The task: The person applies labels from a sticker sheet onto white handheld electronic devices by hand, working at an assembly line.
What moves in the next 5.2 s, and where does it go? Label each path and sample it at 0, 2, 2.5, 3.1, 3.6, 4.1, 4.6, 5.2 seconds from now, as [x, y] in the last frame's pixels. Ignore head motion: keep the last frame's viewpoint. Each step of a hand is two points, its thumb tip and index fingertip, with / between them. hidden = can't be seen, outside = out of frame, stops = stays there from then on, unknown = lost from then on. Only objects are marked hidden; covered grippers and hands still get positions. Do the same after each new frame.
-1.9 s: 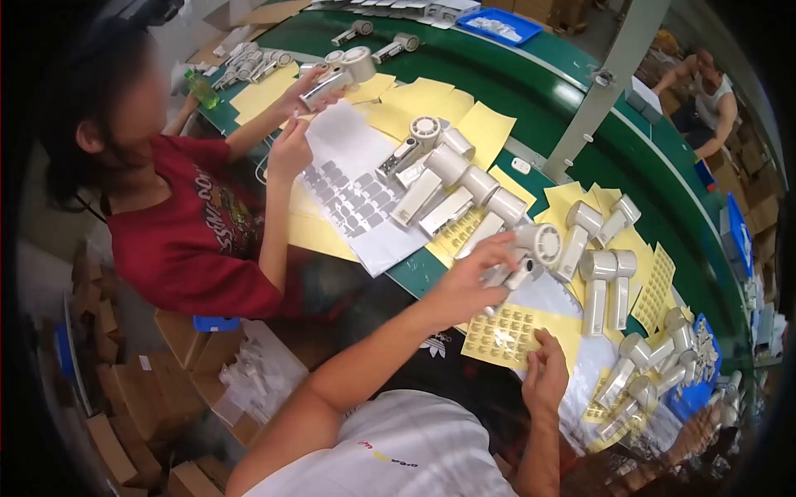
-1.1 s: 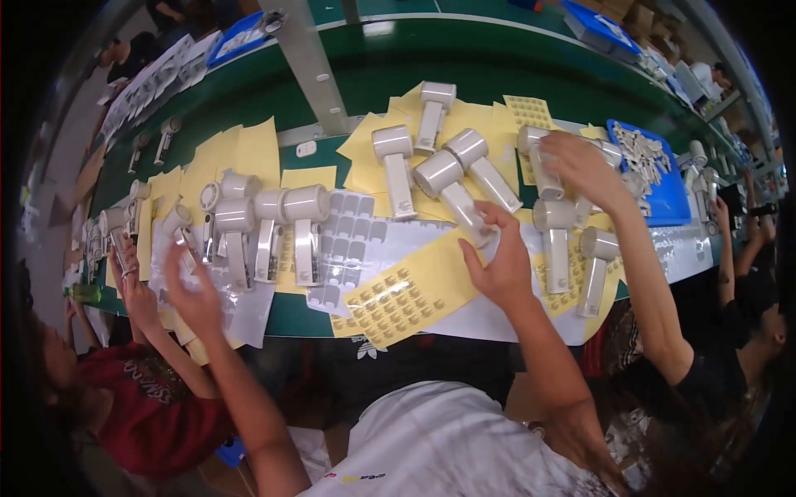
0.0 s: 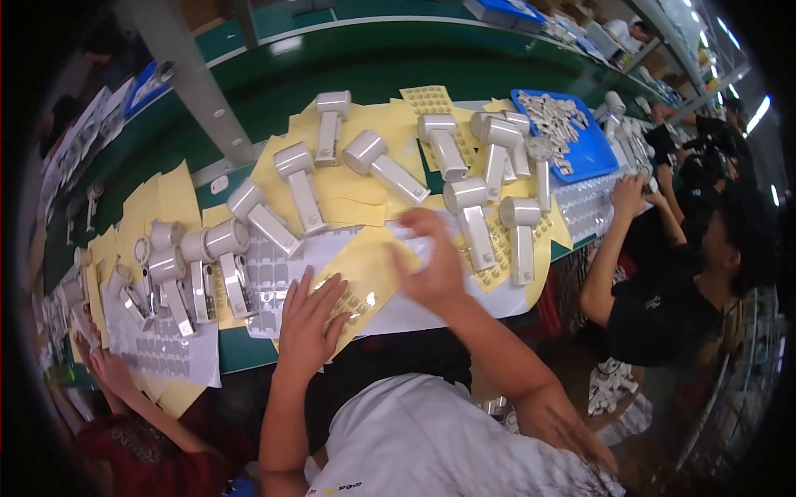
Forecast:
yellow label sticker sheet: [358, 276] [352, 285] [343, 285] [341, 296] stops
white handheld fan: [442, 143] [442, 143] [442, 143] [442, 143] [312, 214] [312, 216] [308, 217] [295, 213]
left hand: [341, 314]/[340, 286] [364, 325]/[354, 294] [366, 316]/[359, 290] [345, 311]/[337, 292] [328, 273]/[310, 247] [329, 273]/[312, 245] [327, 270]/[313, 247] [330, 286]/[314, 250]
right hand: [391, 247]/[411, 227] [384, 312]/[384, 305] [379, 295]/[383, 290] [351, 247]/[355, 248] [330, 245]/[336, 245] [332, 246]/[337, 246] [332, 247]/[337, 246] [327, 244]/[329, 239]

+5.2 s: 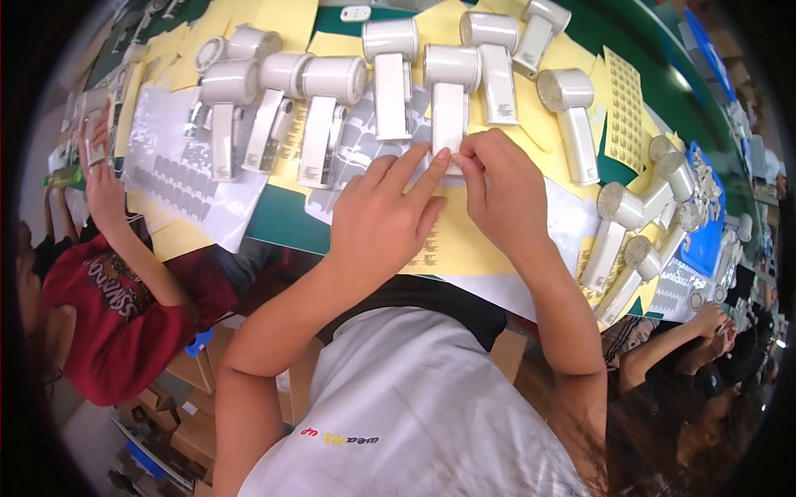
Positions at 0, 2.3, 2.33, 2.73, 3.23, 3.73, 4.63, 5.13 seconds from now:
yellow label sticker sheet: [450, 230] [478, 213] [477, 212] [480, 205] [470, 200] [471, 292] [454, 194] [450, 188]
white handheld fan: [449, 99] [397, 68] stops
white handheld fan: [612, 230] [612, 230] [612, 230] [600, 230] [608, 213] [616, 218] [609, 226] [609, 226]
left hand: [436, 206]/[446, 156] [439, 256]/[446, 205] [439, 255]/[446, 204] [439, 247]/[453, 195] [458, 265]/[477, 232] [496, 419]/[522, 417] [435, 249]/[456, 226] [422, 241]/[443, 221]
right hand: [463, 158]/[471, 154] [555, 148]/[594, 120] [572, 163]/[611, 140] [575, 278]/[597, 288] [575, 251]/[604, 261] [588, 249]/[619, 254] [538, 182]/[582, 170] [593, 291]/[619, 307]

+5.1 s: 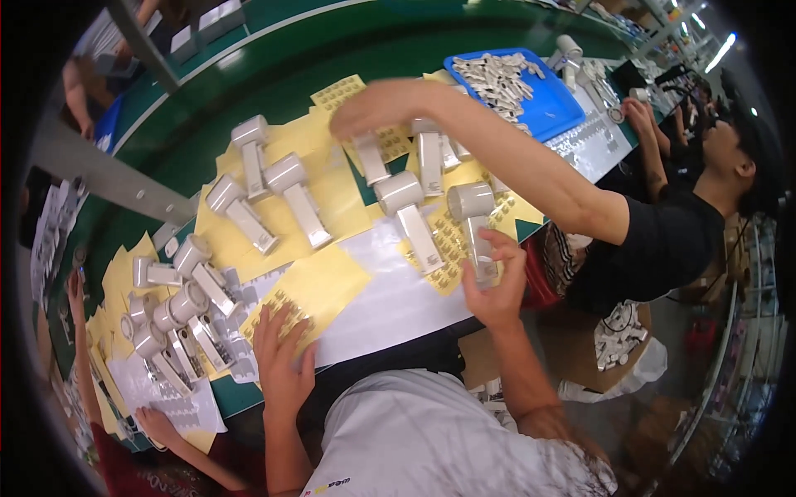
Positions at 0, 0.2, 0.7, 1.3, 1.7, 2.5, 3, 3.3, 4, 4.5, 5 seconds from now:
yellow label sticker sheet: [308, 296] [305, 295] [309, 297] [309, 297] [309, 297] [309, 297] [309, 297] [309, 297] [306, 302] [302, 309] [291, 325]
white handheld fan: [494, 142] [494, 142] [495, 144] [498, 146] [531, 164] [405, 227] [296, 220] [296, 223] [296, 215] stops
white handheld fan: [429, 152] [429, 152] [433, 142] [407, 117] [380, 146] [273, 119] [252, 252] [241, 249] stops
left hand: [308, 347]/[306, 327] [327, 338]/[330, 319] [426, 158]/[397, 130] [418, 124]/[365, 96] [414, 128]/[375, 95] [266, 112]/[245, 80] [241, 244]/[219, 220] [235, 249]/[214, 227] [329, 334]/[302, 298] [326, 338]/[298, 301] [279, 306]/[253, 285]
right hand: [461, 264]/[489, 255] [477, 269]/[510, 258] [483, 174]/[508, 165] [488, 183]/[521, 176] [511, 205]/[547, 209] [421, 276]/[459, 266] [319, 252]/[325, 234] [316, 262]/[325, 244] [333, 306]/[338, 302] [317, 297]/[321, 292] [277, 275]/[283, 275]

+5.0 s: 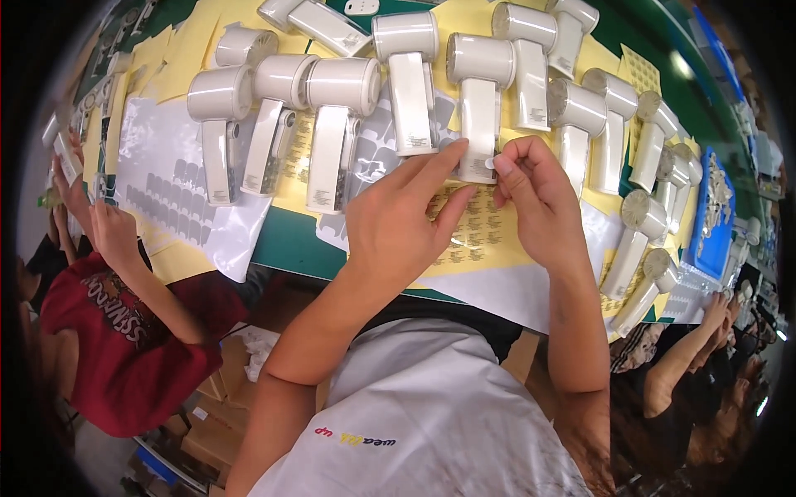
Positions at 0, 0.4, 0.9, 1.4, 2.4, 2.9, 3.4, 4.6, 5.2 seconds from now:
yellow label sticker sheet: [466, 226] [466, 226] [466, 226] [466, 226] [495, 217] [493, 225] [493, 225] [479, 211] [490, 203]
white handheld fan: [575, 128] [575, 128] [575, 128] [575, 128] [575, 128] [568, 142] [565, 144] [568, 115] [568, 115]
left hand: [463, 192]/[461, 144] [459, 189]/[463, 146] [457, 188]/[461, 148] [451, 199]/[479, 158] [470, 254]/[490, 220] [533, 235]/[561, 181] [527, 236]/[555, 183] [442, 253]/[462, 220] [444, 262]/[467, 230]
right hand: [498, 161]/[499, 165] [498, 158]/[500, 167] [494, 163]/[498, 169] [499, 172]/[511, 169] [568, 222]/[570, 224] [574, 198]/[572, 201] [571, 198]/[569, 199] [495, 246]/[506, 245] [480, 254]/[492, 253]

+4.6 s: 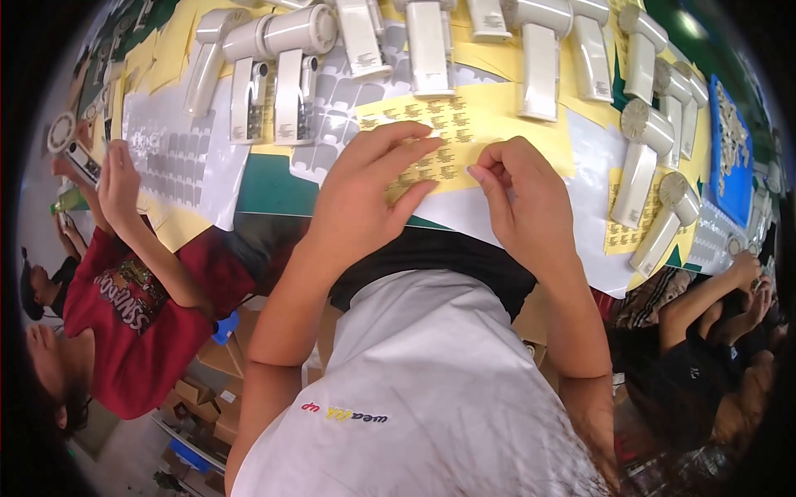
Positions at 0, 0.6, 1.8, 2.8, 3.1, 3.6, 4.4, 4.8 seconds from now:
yellow label sticker sheet: [460, 139] [473, 132] [474, 141] [472, 167] [472, 167] [472, 167] [464, 148] [465, 130]
left hand: [422, 184]/[435, 143] [426, 194]/[444, 155] [437, 195]/[449, 149] [604, 108]/[624, 87] [607, 110]/[629, 89] [592, 88]/[626, 92] [436, 170]/[453, 138] [419, 169]/[435, 129]
right hand: [478, 171]/[491, 169] [464, 181]/[475, 178] [475, 184]/[480, 180] [647, 104]/[648, 108] [646, 102]/[646, 104] [657, 95]/[656, 97] [481, 142]/[490, 140] [459, 156]/[467, 150]

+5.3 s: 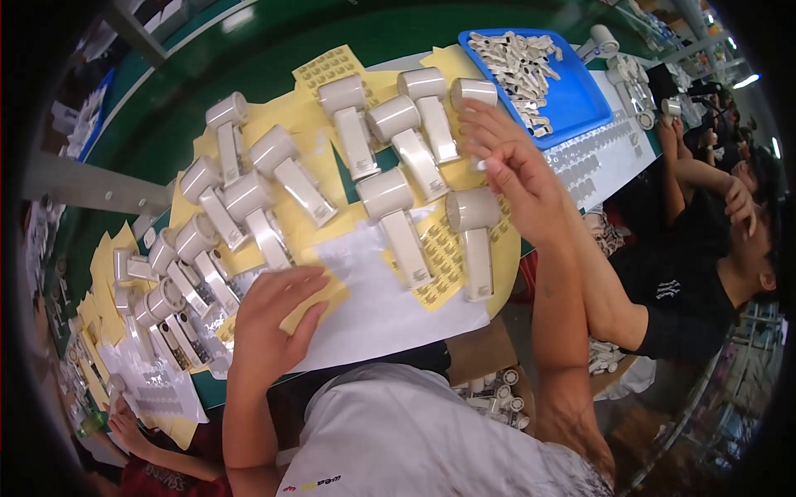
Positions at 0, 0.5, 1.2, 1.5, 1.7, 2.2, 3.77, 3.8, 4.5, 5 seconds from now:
yellow label sticker sheet: [298, 296] [306, 304] [306, 304] [306, 304] [306, 304] [306, 304] [286, 298] [286, 298] [281, 307] [281, 307]
left hand: [317, 306]/[322, 282] [458, 179]/[479, 151] [454, 175]/[479, 142] [440, 181]/[479, 159] [440, 172]/[478, 158] [272, 314]/[273, 292] [267, 348]/[258, 324] [268, 348]/[259, 324] [334, 355]/[289, 307] [289, 373]/[265, 346]
right hand: [491, 164]/[488, 166] [492, 153]/[493, 163] [488, 152]/[489, 160] [487, 154]/[488, 160] [498, 149]/[496, 153] [388, 333]/[391, 332] [419, 307]/[419, 304] [435, 299]/[434, 297] [314, 175]/[316, 178] [170, 280]/[173, 279]

